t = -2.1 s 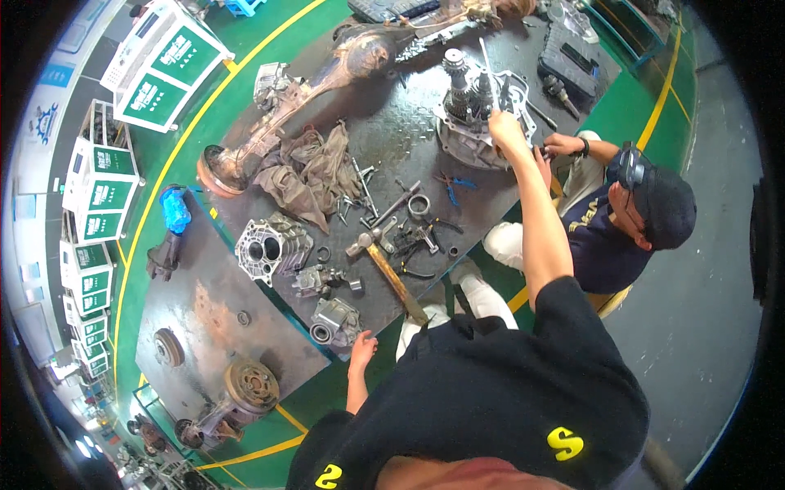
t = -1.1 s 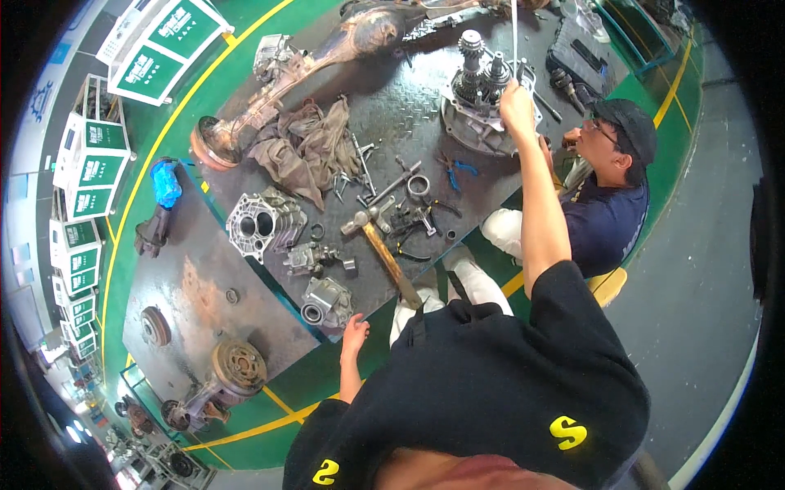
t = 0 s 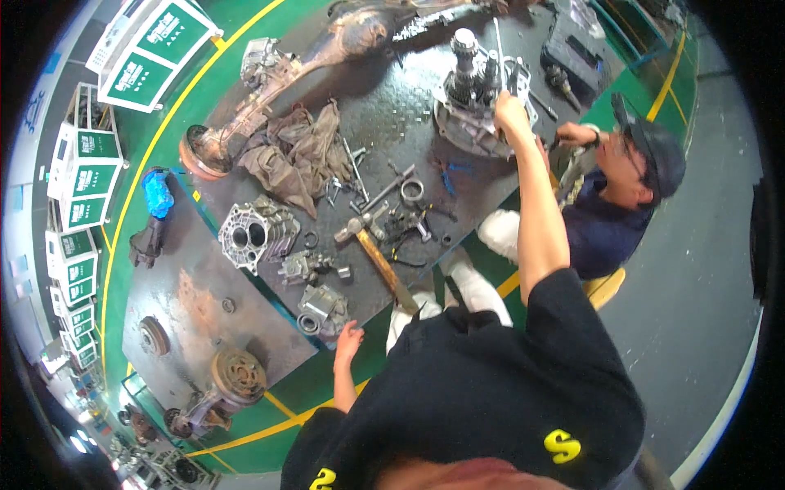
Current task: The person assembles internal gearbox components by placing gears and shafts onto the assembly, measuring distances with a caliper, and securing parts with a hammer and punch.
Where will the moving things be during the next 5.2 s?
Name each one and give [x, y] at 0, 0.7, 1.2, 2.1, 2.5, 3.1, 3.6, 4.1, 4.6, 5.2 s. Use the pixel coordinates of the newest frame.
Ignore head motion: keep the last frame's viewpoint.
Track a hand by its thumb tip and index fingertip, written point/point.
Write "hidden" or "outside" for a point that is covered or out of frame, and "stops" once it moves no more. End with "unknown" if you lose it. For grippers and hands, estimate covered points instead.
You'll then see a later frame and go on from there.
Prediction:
long flat-blade screwdriver: [503, 70] [499, 71] [500, 101] [490, 107] [492, 92] [501, 88] [504, 84] [517, 79] [505, 74] [495, 74]
left hand: [361, 329]/[357, 320] [363, 329]/[358, 319] [360, 324]/[357, 317] [381, 315]/[376, 305] [397, 338]/[390, 327] [417, 342]/[412, 333] [424, 344]/[421, 333] [426, 336]/[422, 324] [437, 328]/[430, 318] [433, 326]/[425, 316]
right hand: [502, 96]/[497, 111] [498, 97]/[492, 122] [500, 135]/[497, 150] [489, 136]/[484, 148] [490, 125]/[481, 139] [500, 107]/[489, 118] [506, 104]/[495, 115] [522, 116]/[519, 121] [507, 93]/[512, 100] [504, 97]/[510, 102]

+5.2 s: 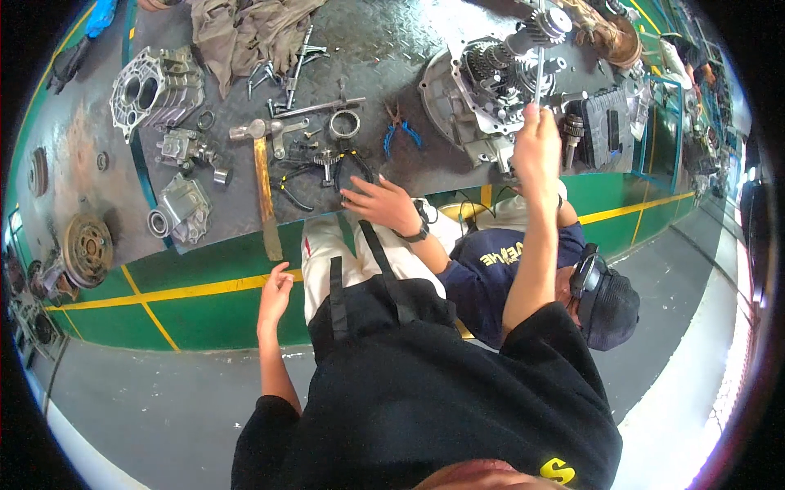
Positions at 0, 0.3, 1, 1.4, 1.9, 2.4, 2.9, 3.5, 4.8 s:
long flat-blade screwdriver: [538, 80] [557, 80] [560, 67] [550, 61] [541, 65] [557, 64] [550, 79] [540, 90] [538, 102]
left hand: [290, 279]/[287, 263] [292, 278]/[289, 263] [293, 271]/[291, 255] [289, 269]/[288, 253] [288, 271]/[287, 254] [286, 268]/[287, 251] [279, 266]/[279, 251] [249, 264]/[251, 247] [242, 245]/[249, 229]
right hand: [528, 107]/[527, 116] [541, 108]/[531, 119] [544, 94]/[532, 113] [539, 84]/[535, 101] [531, 90]/[526, 107] [534, 86]/[531, 106] [539, 107]/[528, 117] [519, 116]/[499, 118] [533, 106]/[517, 119]

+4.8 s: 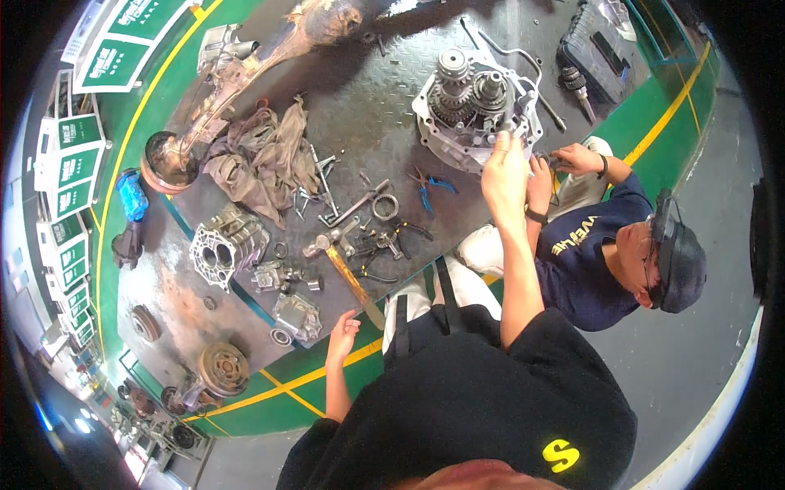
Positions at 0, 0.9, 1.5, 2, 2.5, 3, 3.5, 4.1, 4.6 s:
long flat-blade screwdriver: [508, 113] [512, 137] [347, 277] [326, 290] [321, 278] [326, 268] [327, 267] [325, 303] [325, 319]
short steel shaft: [394, 249] [394, 249] [394, 249] [394, 248] [390, 243] [386, 242] [382, 234] stops
small steel gear: [386, 238] [386, 238] [386, 238] [386, 237] [386, 233] [384, 205] stops
left hand: [354, 326]/[354, 312] [360, 321]/[357, 311] [371, 286]/[374, 284] [348, 304]/[348, 303] [344, 294]/[339, 296] [344, 291]/[339, 291] [352, 288]/[345, 289] [346, 320]/[351, 325] [336, 346]/[345, 355]
right hand: [503, 125]/[502, 138] [493, 211]/[490, 218] [409, 282]/[409, 271] [400, 260]/[407, 250] [391, 252]/[400, 255] [387, 254]/[394, 252] [415, 247]/[416, 233] [392, 261]/[392, 251] [334, 287]/[343, 288]

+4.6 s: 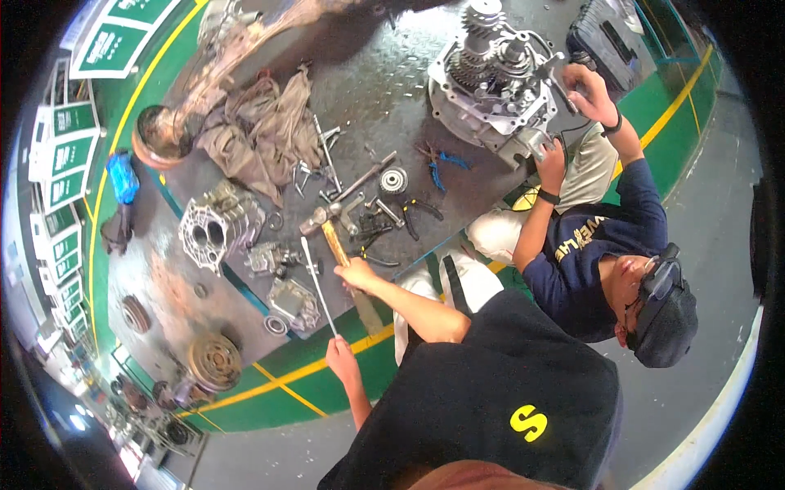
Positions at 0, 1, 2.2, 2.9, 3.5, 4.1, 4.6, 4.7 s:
long flat-blade screwdriver: [324, 306] [437, 117] hidden hidden [565, 23] [565, 18] [568, 13] [569, 12]
wooden-handled ball-peen hammer: [343, 261] [589, 160] hidden hidden hidden hidden hidden hidden
left hand: [335, 336]/[345, 346] [387, 160]/[381, 147] outside outside outside [595, 3]/outside [600, 10]/[598, 1] [599, 11]/[599, 2]
right hand: [334, 272]/[343, 273] [562, 211]/[569, 200] unknown

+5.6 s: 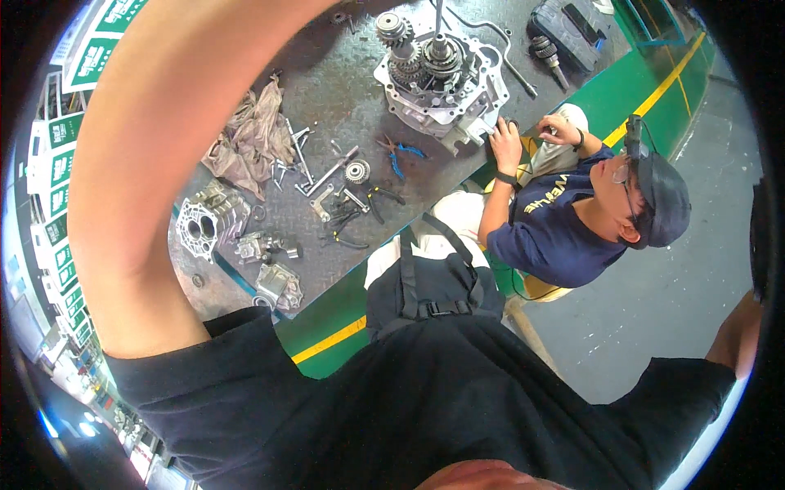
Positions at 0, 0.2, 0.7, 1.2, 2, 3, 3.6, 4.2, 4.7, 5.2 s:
long flat-blade screwdriver: [439, 12] [454, 8] hidden hidden hidden outside [415, 5] [414, 20] [410, 24] hidden
wooden-handled ball-peen hammer: hidden hidden [706, 78] [684, 28] hidden hidden hidden hidden hidden hidden
left hand: [488, 15]/[495, 2] [488, 17]/[495, 3] [487, 22]/[491, 5] [484, 21]/outside outside outside outside outside outside outside
right hand: [505, 111]/[514, 113] [536, 84]/[546, 86] outside unknown

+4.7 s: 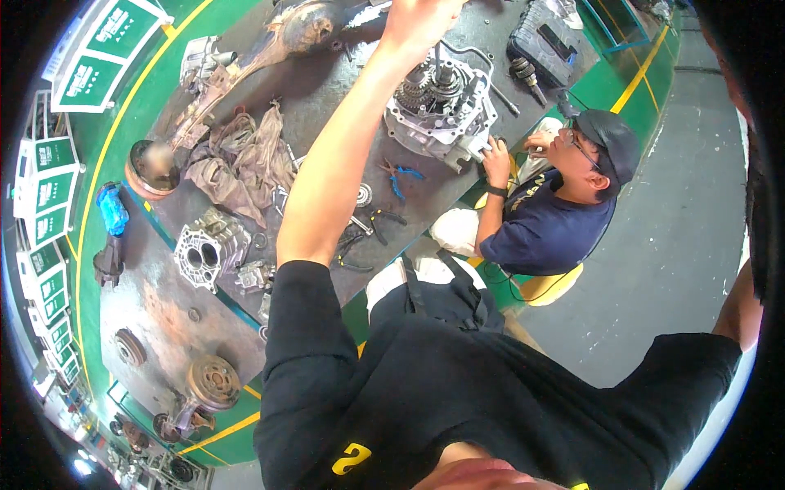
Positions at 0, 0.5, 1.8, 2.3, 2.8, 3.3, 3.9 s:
long flat-blade screwdriver: [438, 51] hidden hidden [464, 10] [473, 11] stops
wooden-handled ball-peen hammer: hidden hidden [685, 59] [658, 12] [690, 46] hidden hidden
left hand: outside/[459, 3] outside/[472, 17] [504, 8]/[488, 27] [497, 5]/[481, 25] [504, 9]/[490, 29] [506, 11]/[489, 31] [499, 9]/[483, 31]
right hand: [485, 151]/[482, 149] [490, 152]/[491, 148] [650, 99]/[642, 74] [708, 106]/[682, 73] [723, 121]/[703, 83] [725, 118]/[712, 87] [713, 120]/[697, 83]

